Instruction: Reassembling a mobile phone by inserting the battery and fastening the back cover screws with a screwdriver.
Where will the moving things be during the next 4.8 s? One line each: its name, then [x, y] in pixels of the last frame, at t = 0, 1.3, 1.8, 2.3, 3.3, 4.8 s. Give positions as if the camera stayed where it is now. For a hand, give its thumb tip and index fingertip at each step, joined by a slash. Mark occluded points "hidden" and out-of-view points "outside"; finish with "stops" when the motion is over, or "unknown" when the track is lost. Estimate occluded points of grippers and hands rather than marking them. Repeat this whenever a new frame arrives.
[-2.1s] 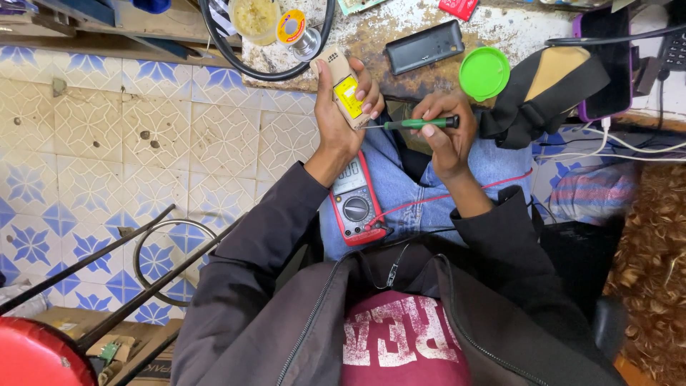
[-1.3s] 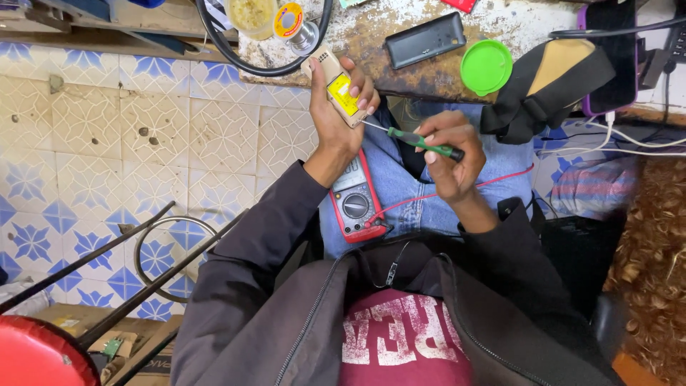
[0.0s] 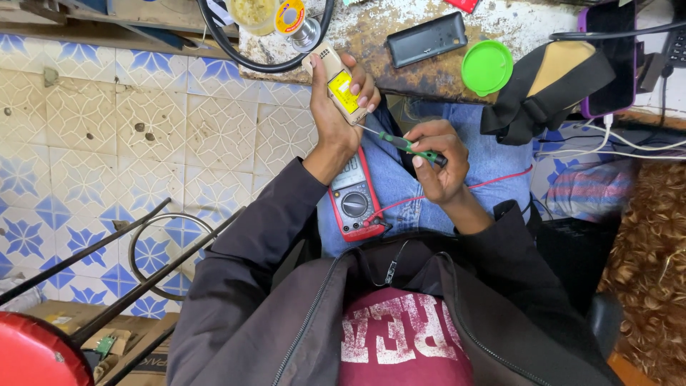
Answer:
green-handled screwdriver: [403, 144] [394, 136] [400, 136] [404, 128] stops
left hand: [314, 57]/[352, 65] [336, 61]/[366, 70] stops
right hand: [418, 157]/[415, 148] [400, 142]/[398, 133] [393, 141]/[408, 135] [402, 132]/[411, 126] [401, 131]/[411, 121] [398, 128]/[412, 128]

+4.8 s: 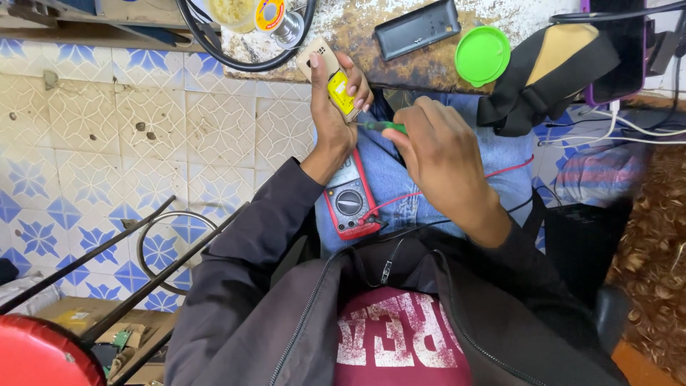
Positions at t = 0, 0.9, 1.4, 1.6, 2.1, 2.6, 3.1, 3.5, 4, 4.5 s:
gold mobile phone with yellow label: [334, 80] [333, 80] [333, 80] [332, 80] [332, 80] [334, 80] [333, 80] [333, 81] [344, 77] [351, 77]
green-handled screwdriver: [392, 128] [392, 125] [395, 125] [393, 126] [393, 129] [395, 130] [393, 127] [398, 130] [477, 56] [468, 55]
left hand: [314, 57]/[349, 65] [313, 58]/[349, 67] [312, 58]/[348, 66] [313, 58]/[349, 66] [312, 59]/[348, 67] [313, 58]/[349, 67] [313, 59]/[349, 67] [312, 57]/[350, 67] [331, 57]/[363, 64] [344, 59]/[381, 49]
right hand: [385, 129]/[400, 128] [387, 127]/[400, 125] [388, 128]/[408, 126] [390, 133]/[400, 124] [392, 134]/[394, 125] [392, 132]/[394, 126] [390, 132]/[401, 127] [394, 132]/[405, 127] [490, 60]/[480, 52] [481, 61]/[475, 53]

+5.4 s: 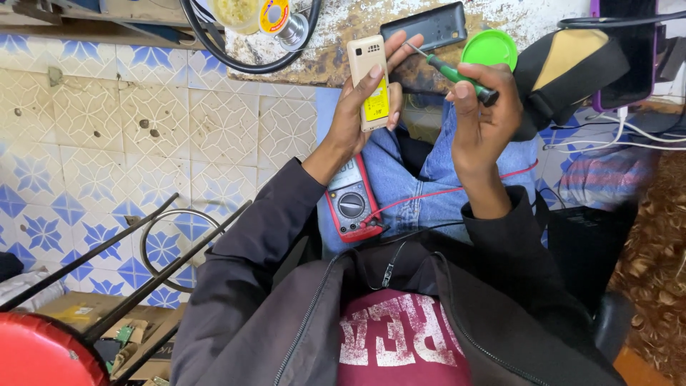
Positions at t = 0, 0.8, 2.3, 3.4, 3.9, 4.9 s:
gold mobile phone with yellow label: [371, 83] [365, 83] [366, 83] [345, 78] stops
green-handled screwdriver: [452, 74] [437, 84] [437, 84] [431, 140] [418, 137] [419, 123]
left hand: [378, 70]/[402, 33] [368, 67]/[400, 34] [371, 69]/[399, 35] [311, 52]/[375, 23] [313, 51]/[371, 23] [319, 53]/[368, 22]
right hand: [465, 86]/[461, 72] [451, 98]/[444, 90] [450, 100]/[444, 90] [448, 146]/[447, 142] [433, 142]/[431, 140] [422, 130]/[425, 120]

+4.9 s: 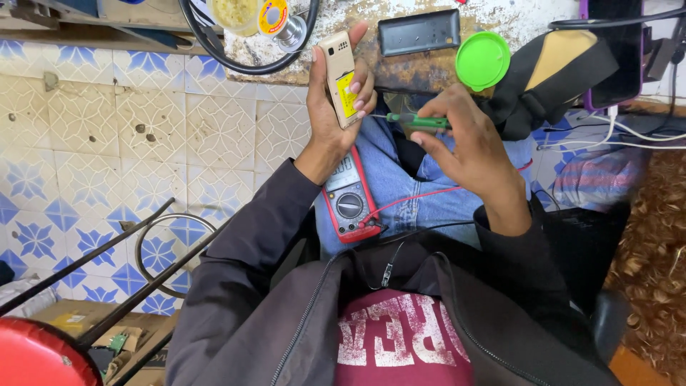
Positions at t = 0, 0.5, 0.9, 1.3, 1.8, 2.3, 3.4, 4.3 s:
green-handled screwdriver: [416, 121] [417, 113] [419, 109] [418, 111] [418, 112] [416, 111] [461, 61] [397, 115]
right hand: [418, 128]/[422, 118] [418, 121]/[424, 108] [413, 119]/[427, 103] [418, 116]/[428, 106] [417, 117]/[426, 106] [412, 116]/[425, 108] [471, 62]/[473, 67] [412, 125]/[417, 122]

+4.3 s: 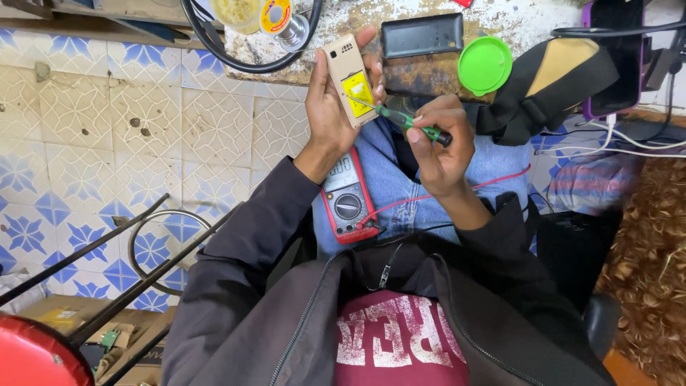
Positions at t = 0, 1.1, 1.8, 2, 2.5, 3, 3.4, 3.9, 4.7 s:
green-handled screwdriver: [400, 118] [399, 111] [400, 109] [402, 109] [400, 114] [384, 113] [380, 111] [389, 116] [389, 108]
right hand: [415, 129]/[420, 126] [420, 113]/[421, 112] [422, 109]/[423, 111] [422, 109]/[425, 111] [412, 118]/[418, 117] [393, 118]/[390, 120] [398, 113]/[390, 121] [389, 121]/[393, 110] [390, 107]/[395, 99]

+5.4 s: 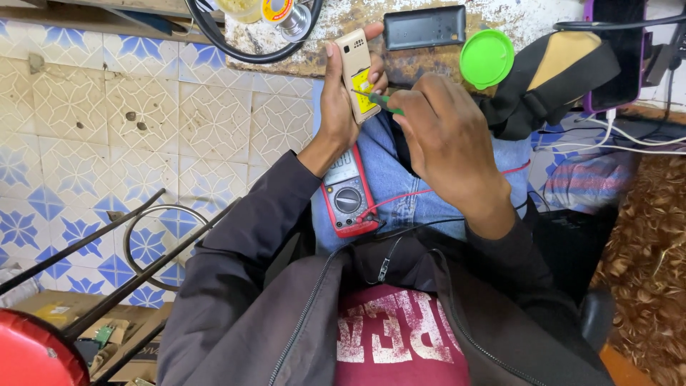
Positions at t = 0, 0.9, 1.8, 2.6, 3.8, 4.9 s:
green-handled screwdriver: [389, 104] [392, 103] [393, 100] [391, 94] [470, 48] [428, 107]
right hand: [395, 111]/[395, 103] [395, 108]/[401, 97] [385, 101]/[397, 94] [392, 102]/[398, 88] [467, 43]/[472, 49] [444, 113]/[449, 111]

